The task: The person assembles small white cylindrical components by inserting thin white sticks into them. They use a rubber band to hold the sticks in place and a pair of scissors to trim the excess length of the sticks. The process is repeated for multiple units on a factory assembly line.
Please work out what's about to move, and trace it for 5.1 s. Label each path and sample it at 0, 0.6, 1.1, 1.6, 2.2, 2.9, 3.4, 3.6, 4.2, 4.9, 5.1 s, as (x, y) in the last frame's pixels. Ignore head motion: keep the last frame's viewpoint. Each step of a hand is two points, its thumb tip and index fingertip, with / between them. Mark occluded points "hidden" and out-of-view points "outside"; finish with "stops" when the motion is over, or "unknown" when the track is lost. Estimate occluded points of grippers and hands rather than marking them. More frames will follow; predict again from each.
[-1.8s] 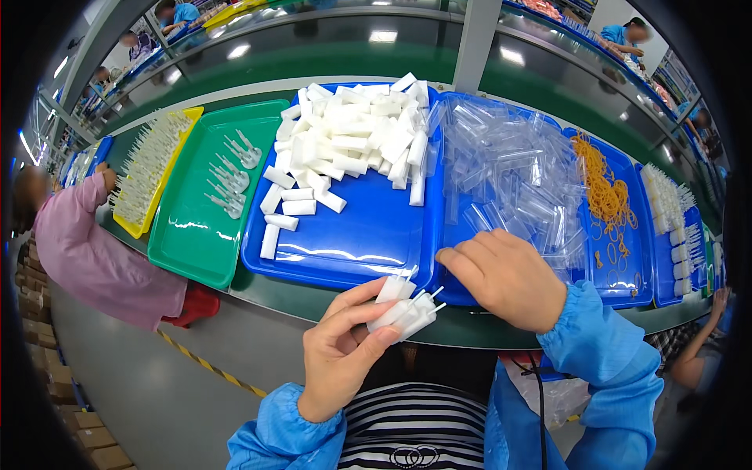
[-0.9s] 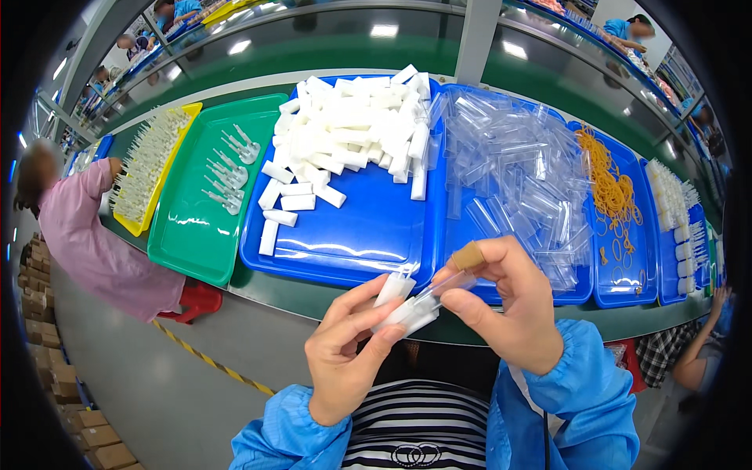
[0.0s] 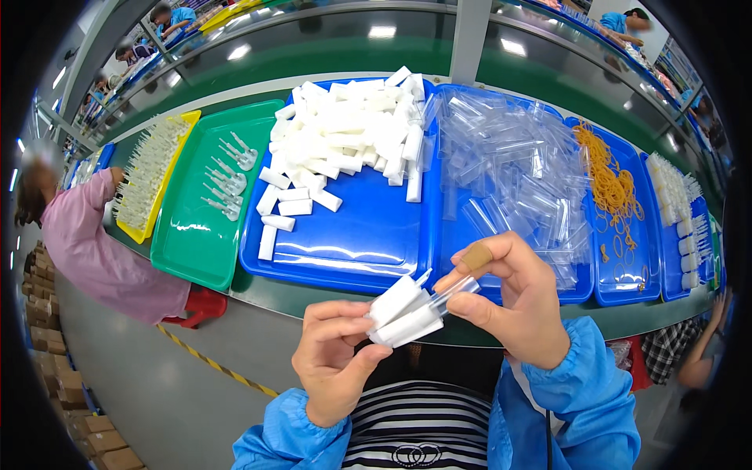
white cylindrical assembly with sticks: (403, 315) (416, 336) (405, 320) (399, 307) (399, 310) (414, 320) (415, 331) (400, 312) (409, 310) (401, 312) (398, 310)
clear plastic sleeve: (447, 296) (432, 342) hidden hidden hidden hidden hidden hidden hidden hidden hidden
clear plastic sleeve: hidden hidden (479, 218) (462, 247) (428, 308) (441, 321) (426, 343) hidden hidden hidden hidden
clear plastic sleeve: hidden hidden hidden hidden hidden hidden hidden (497, 215) (465, 261) (432, 310) (426, 315)
left hand: (392, 347)/(372, 321) (405, 372)/(378, 342) (397, 348)/(394, 312) (395, 331)/(392, 300) (403, 332)/(399, 305) (402, 355)/(382, 333) (407, 363)/(401, 321) (395, 341)/(391, 311) (401, 338)/(394, 316) (401, 336)/(395, 317) (398, 331)/(392, 312)
right hand: (448, 307)/(458, 271) (437, 355)/(441, 310) (477, 244)/(474, 210) (471, 255)/(469, 202) (428, 318)/(431, 293) (439, 330)/(454, 283) (432, 358)/(438, 310) (496, 242)/(496, 214) (468, 274)/(474, 205) (438, 325)/(447, 287) (435, 325)/(441, 296)

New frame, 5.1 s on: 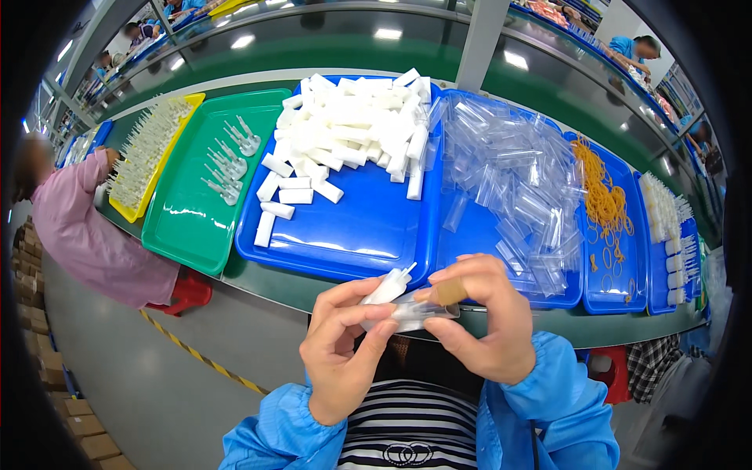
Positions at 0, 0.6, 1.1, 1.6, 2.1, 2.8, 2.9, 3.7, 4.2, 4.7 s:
white cylindrical assembly with sticks: (395, 303) (396, 302) (409, 314) (406, 323) (395, 304) (411, 300) (405, 299) (408, 306) (409, 304) (412, 297)
left hand: (393, 324)/(389, 305) (377, 335)/(365, 310) (399, 352)/(380, 298) (396, 363)/(387, 308) (387, 336)/(385, 296) (405, 328)/(406, 299) (401, 325)/(401, 297) (402, 325)/(404, 302) (412, 319)/(409, 294) (408, 325)/(407, 289)
right hand: (431, 319)/(440, 290) (443, 294)/(451, 261) (436, 336)/(444, 286) (430, 341)/(436, 314) (517, 269)/(520, 246) (466, 257)/(451, 232) (467, 257)/(454, 227) (439, 307)/(456, 269) (445, 304)/(456, 271) (445, 292)/(458, 258)

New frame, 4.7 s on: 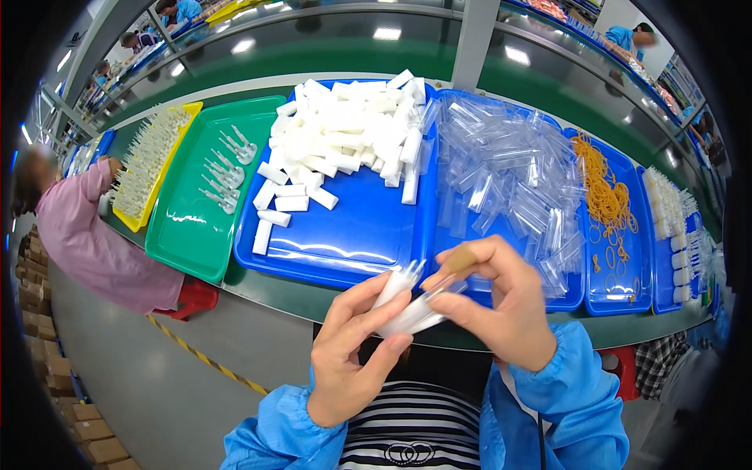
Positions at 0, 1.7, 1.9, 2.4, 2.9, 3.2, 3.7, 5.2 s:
white cylindrical assembly with sticks: (405, 304) (402, 313) (406, 317) (400, 311) (423, 321) (423, 316) (371, 330) (381, 336)
clear plastic sleeve: hidden (438, 295) (437, 305) (431, 309) (439, 324) (436, 326) hidden hidden
left hand: (402, 331)/(400, 296) (401, 336)/(399, 305) (399, 336)/(399, 312) (403, 332)/(400, 304) (400, 351)/(376, 332) (409, 362)/(386, 297) (415, 351)/(404, 319) (423, 359)/(410, 340)
right hand: (437, 300)/(451, 265) (436, 305)/(447, 265) (431, 313)/(448, 281) (431, 315)/(445, 285) (441, 327)/(455, 288) (439, 347)/(445, 300) (596, 265)/(604, 248) (475, 404)/(467, 359)

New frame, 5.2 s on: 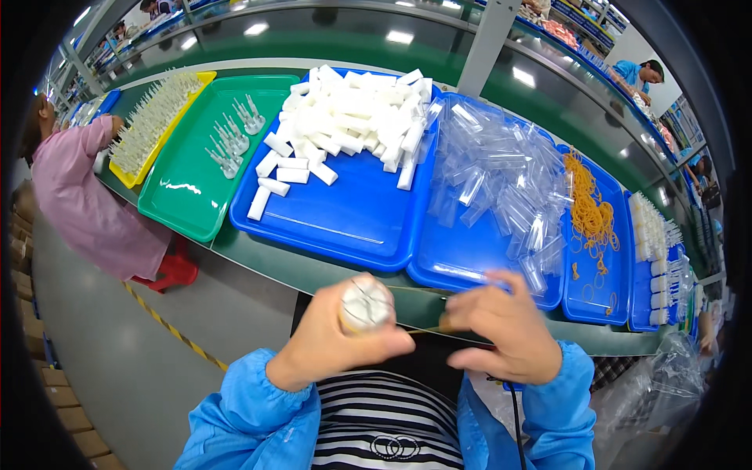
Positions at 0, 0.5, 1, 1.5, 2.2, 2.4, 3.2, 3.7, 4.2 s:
white cylindrical assembly with sticks: (365, 307) (413, 360) (416, 363) (417, 364) (409, 359) (411, 360) (410, 361) (413, 360) (415, 365)
yellow rubber band: (411, 310) (444, 330) (417, 354) (399, 368) (396, 374) (398, 375) (398, 371) (401, 372) (402, 376)
black metal tweezers: (470, 303) (470, 303) (470, 303) (470, 303) (496, 320) (477, 324) (462, 360) (474, 332) (507, 323)
left hand: (404, 333)/(393, 315) (452, 366)/(422, 286) (428, 371)/(413, 281) (424, 376)/(425, 320) (435, 384)/(429, 356) (438, 387)/(431, 359) (442, 388)/(435, 372) (440, 386)/(433, 367) (436, 390)/(424, 346)
right hand: (454, 383)/(447, 339) (443, 367)/(463, 230) (397, 381)/(413, 335) (429, 365)/(433, 336) (487, 330)/(505, 312) (471, 334)/(487, 314) (442, 359)/(440, 349) (454, 348)/(467, 327) (507, 331)/(520, 308)

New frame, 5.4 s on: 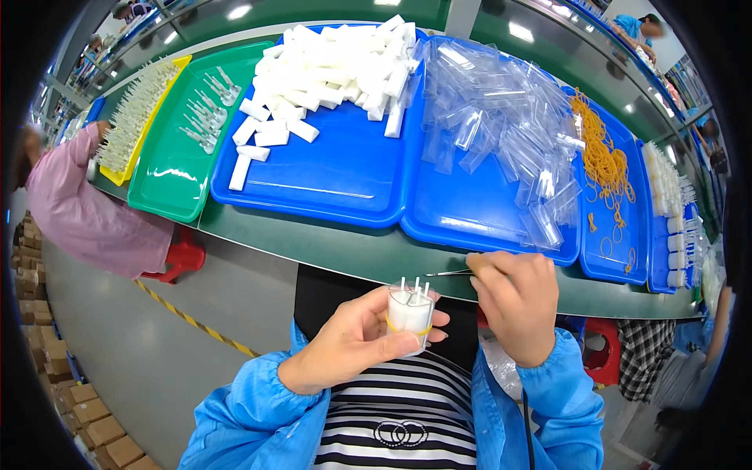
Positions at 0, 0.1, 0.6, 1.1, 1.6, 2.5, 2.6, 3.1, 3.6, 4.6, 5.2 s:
white cylindrical assembly with sticks: (409, 317) (416, 319) (418, 316) (394, 308) (415, 321) (395, 312) (399, 312) (415, 337) (645, 229) hidden hidden
yellow rubber band: (408, 330) (414, 332) (413, 329) (392, 322) (404, 336) (395, 322) (399, 323) hidden hidden hidden hidden
black metal tweezers: (463, 273) (467, 269) (467, 269) (462, 271) (505, 269) (466, 269) (467, 266) (467, 266) (467, 266) hidden hidden
round base with white sticks: (206, 143) (206, 143) (206, 143) (206, 143) (206, 143) (206, 143) (206, 143) hidden hidden (203, 138) (176, 157)
white wedge block: (303, 130) (303, 130) (303, 130) (303, 130) (303, 130) (303, 130) (303, 130) (303, 130) (303, 130) (303, 130) (333, 174)
left hand: (421, 341)/(430, 293) (431, 347)/(430, 293) (448, 351)/(422, 292) (429, 328)/(415, 295) (444, 346)/(431, 304) (415, 327)/(426, 284) (419, 328)/(430, 287) (430, 349)/(434, 311) (498, 346)/(511, 248) (217, 149)/(201, 133) (197, 177)/(184, 164)
right hand: (478, 290)/(477, 268) (464, 314)/(473, 285) (459, 325)/(472, 286) (487, 286)/(484, 264) (493, 285)/(496, 268) (483, 287)/(484, 263) (470, 302)/(478, 264) (416, 361)/(417, 291) (645, 247)/(660, 228) (326, 138)/(322, 124) (344, 177)/(337, 165)

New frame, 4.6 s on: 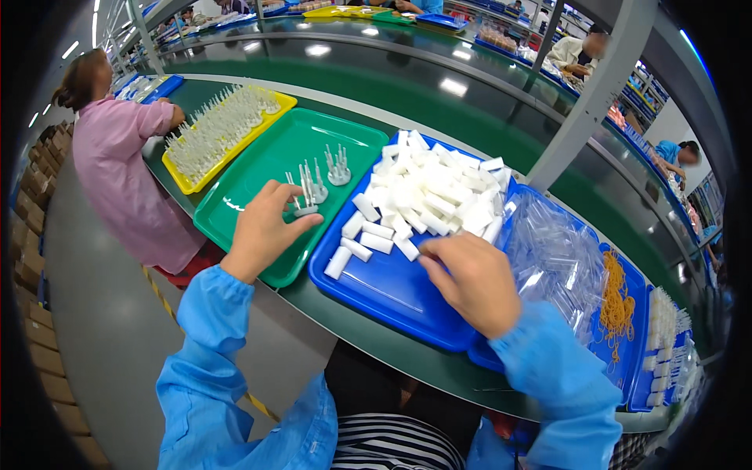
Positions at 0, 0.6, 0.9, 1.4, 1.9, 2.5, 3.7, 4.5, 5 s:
round base with white sticks: (304, 207) (280, 219) (394, 336) (400, 343) (349, 330) (390, 354) (352, 332) (389, 337) (416, 355)
white wedge block: (405, 247) (425, 296) (455, 267) (423, 337) (360, 321) (407, 360) hidden hidden hidden
white wedge block: (376, 242) (376, 242) (376, 242) (376, 242) (398, 261) (432, 290) (361, 316) hidden hidden
white wedge block: (356, 249) (356, 249) (356, 249) (356, 249) (356, 249) (356, 249) (356, 249) (417, 314) (463, 302)
left hand: (309, 218)/(297, 195) (289, 243)/(282, 226) (378, 354)/(380, 342) (384, 357)/(380, 342) (344, 345)/(333, 336) (370, 375)/(387, 371) (347, 352)/(333, 344) (382, 365)/(397, 363) (403, 385)/(417, 383)
right hand: (431, 266)/(433, 255) (431, 300)/(430, 289) (464, 264)/(462, 249) (441, 334)/(441, 309) (382, 257)/(379, 235) (432, 262)/(429, 262) (385, 295)/(387, 272) (407, 329)/(414, 294) (463, 313)/(462, 287)

